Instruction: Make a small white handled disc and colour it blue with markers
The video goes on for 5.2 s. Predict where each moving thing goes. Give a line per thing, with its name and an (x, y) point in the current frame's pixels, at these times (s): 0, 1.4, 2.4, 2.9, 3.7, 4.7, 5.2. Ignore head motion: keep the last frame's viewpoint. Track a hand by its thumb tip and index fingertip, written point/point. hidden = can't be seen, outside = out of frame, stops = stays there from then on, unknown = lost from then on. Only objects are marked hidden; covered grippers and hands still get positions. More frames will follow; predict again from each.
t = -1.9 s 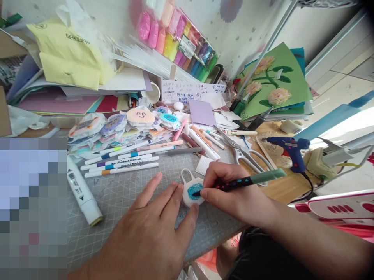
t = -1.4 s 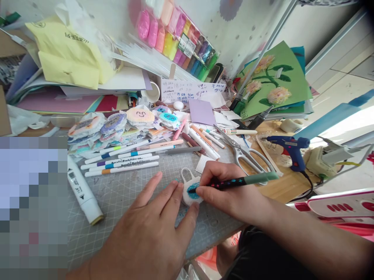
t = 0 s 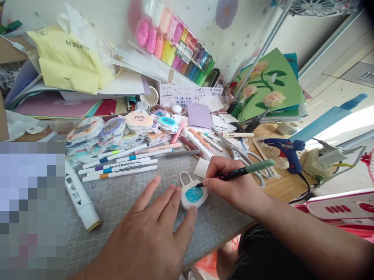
black dotted double-ended marker: (235, 173) (240, 172) (240, 178) (237, 185) (238, 176) (259, 164) (330, 175)
sage green marker cap: (260, 166) (265, 160) (265, 166) (264, 175) (262, 167) (294, 156) outside
left hand: (188, 226)/(195, 212) (190, 227)/(196, 210) (187, 232)/(196, 213) (187, 230)/(195, 212) (186, 229)/(195, 210) (183, 226)/(198, 211) (170, 202)/(172, 206)
right hand: (204, 184)/(213, 189) (210, 181)/(220, 186) (209, 186)/(219, 191) (205, 193)/(214, 198) (207, 187)/(217, 192) (224, 170)/(234, 174) (325, 168)/(278, 161)

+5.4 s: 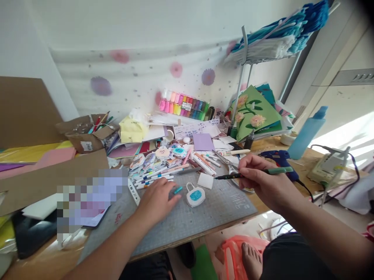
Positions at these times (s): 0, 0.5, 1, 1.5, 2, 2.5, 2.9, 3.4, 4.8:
black dotted double-ended marker: (252, 173) (227, 188) (215, 202) (202, 193) (169, 180) (215, 164) (230, 194) (229, 177) (223, 187)
turquoise marker cap: (177, 191) (183, 199) (185, 214) (179, 212) (156, 190) (232, 156) (247, 185) (243, 171) (234, 178)
sage green marker cap: (280, 170) (255, 182) (244, 194) (221, 180) (182, 172) (200, 172) (199, 203) (176, 186) (169, 181)
left hand: (177, 192)/(178, 189) (178, 201)/(179, 202) (183, 213)/(182, 213) (177, 216)/(178, 219) (154, 192)/(154, 195) (204, 176)/(200, 162) (207, 204)/(197, 215) (174, 188)/(170, 193) (186, 207)/(189, 196)
right hand: (238, 170)/(240, 172) (225, 184)/(228, 186) (215, 202)/(220, 201) (226, 186)/(221, 179) (220, 191)/(213, 192) (205, 171)/(204, 171) (203, 202)/(206, 203) (209, 180)/(212, 183) (201, 195)/(210, 198)

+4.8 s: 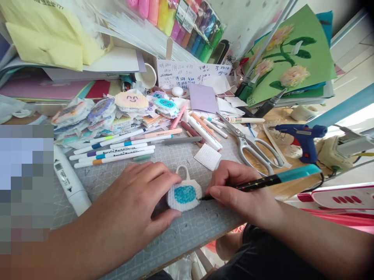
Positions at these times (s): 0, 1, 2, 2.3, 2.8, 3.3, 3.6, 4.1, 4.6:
turquoise marker cap: (299, 173) (296, 177) (295, 174) (294, 173) (300, 169) (301, 173) (297, 176) (293, 179) (291, 182)
left hand: (175, 203)/(181, 186) (173, 206)/(180, 189) (174, 204)/(182, 190) (176, 204)/(182, 189) (175, 204)/(182, 189) (167, 200)/(180, 187) (164, 200)/(180, 186) stops
right hand: (209, 191)/(225, 196) (209, 185)/(224, 193) (209, 183)/(225, 191) (209, 184)/(225, 192) (213, 179)/(229, 187) (211, 185)/(229, 192) (207, 193)/(225, 197) (206, 194)/(222, 197) (205, 186)/(219, 192)

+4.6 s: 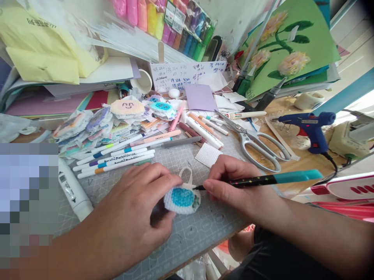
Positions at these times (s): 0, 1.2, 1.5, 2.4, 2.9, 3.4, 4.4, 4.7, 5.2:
black dotted double-ended marker: (257, 181) (257, 176) (257, 177) (258, 175) (260, 177) (260, 179) (263, 179) (262, 180) (264, 172)
turquoise marker cap: (297, 177) (296, 170) (296, 168) (296, 168) (296, 164) (299, 168) (302, 169) (299, 168) (306, 159)
left hand: (166, 204)/(183, 190) (165, 204)/(184, 190) (165, 204)/(183, 191) (168, 204)/(184, 192) (167, 203)/(183, 190) (167, 204)/(183, 190) (166, 204)/(183, 189) (165, 205)/(183, 190) (163, 211)/(193, 177)
right hand: (206, 187)/(222, 193) (207, 183)/(225, 189) (207, 182)/(225, 189) (208, 180)/(226, 186) (210, 187)/(228, 193) (208, 188)/(226, 195) (210, 184)/(228, 192) (210, 186)/(229, 194) (210, 178)/(227, 182)

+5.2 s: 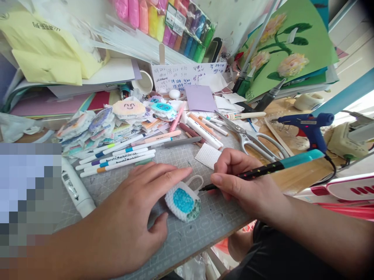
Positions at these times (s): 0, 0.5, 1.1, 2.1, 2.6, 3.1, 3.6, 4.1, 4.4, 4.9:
black dotted double-ended marker: (261, 171) (261, 176) (254, 178) (250, 176) (251, 175) (247, 172) (249, 173) (249, 175) (249, 172) (252, 172)
turquoise marker cap: (302, 159) (301, 165) (285, 164) (283, 165) (284, 162) (275, 152) (281, 159) (279, 157) (279, 156) (287, 160)
left hand: (164, 209)/(193, 176) (172, 212)/(185, 184) (174, 213)/(186, 188) (175, 213)/(187, 187) (176, 214)/(187, 188) stops
right hand: (209, 178)/(225, 182) (206, 187)/(222, 188) (204, 193)/(221, 195) (203, 189)/(219, 191) (204, 189)/(220, 192) (205, 188)/(221, 190) (205, 187)/(221, 189) (205, 189)/(222, 191) (206, 188)/(224, 190) (204, 184)/(221, 187)

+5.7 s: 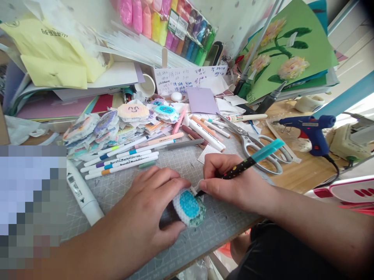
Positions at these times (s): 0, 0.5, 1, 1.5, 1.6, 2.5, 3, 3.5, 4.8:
black dotted double-ended marker: (241, 167) (240, 167) (242, 165) (242, 164) (243, 165) (259, 167) (252, 175) (257, 178) (255, 177)
turquoise marker cap: (268, 151) (269, 154) (269, 149) (266, 145) (270, 150) (296, 147) (287, 163) (293, 170) (291, 169)
left hand: (177, 213)/(191, 192) (178, 214)/(192, 190) (178, 215)/(189, 193) (178, 214)/(189, 192) (179, 216)/(190, 193) (189, 225)/(188, 189) (174, 227)/(193, 181) (177, 218)/(191, 189) (176, 218)/(191, 190)
right hand: (200, 185)/(217, 185) (201, 183)/(216, 184) (202, 181)/(217, 184) (204, 181)/(218, 183) (205, 182)/(219, 184) (219, 168)/(227, 182) (207, 187)/(223, 186) (208, 185)/(224, 189) (210, 186)/(225, 190)

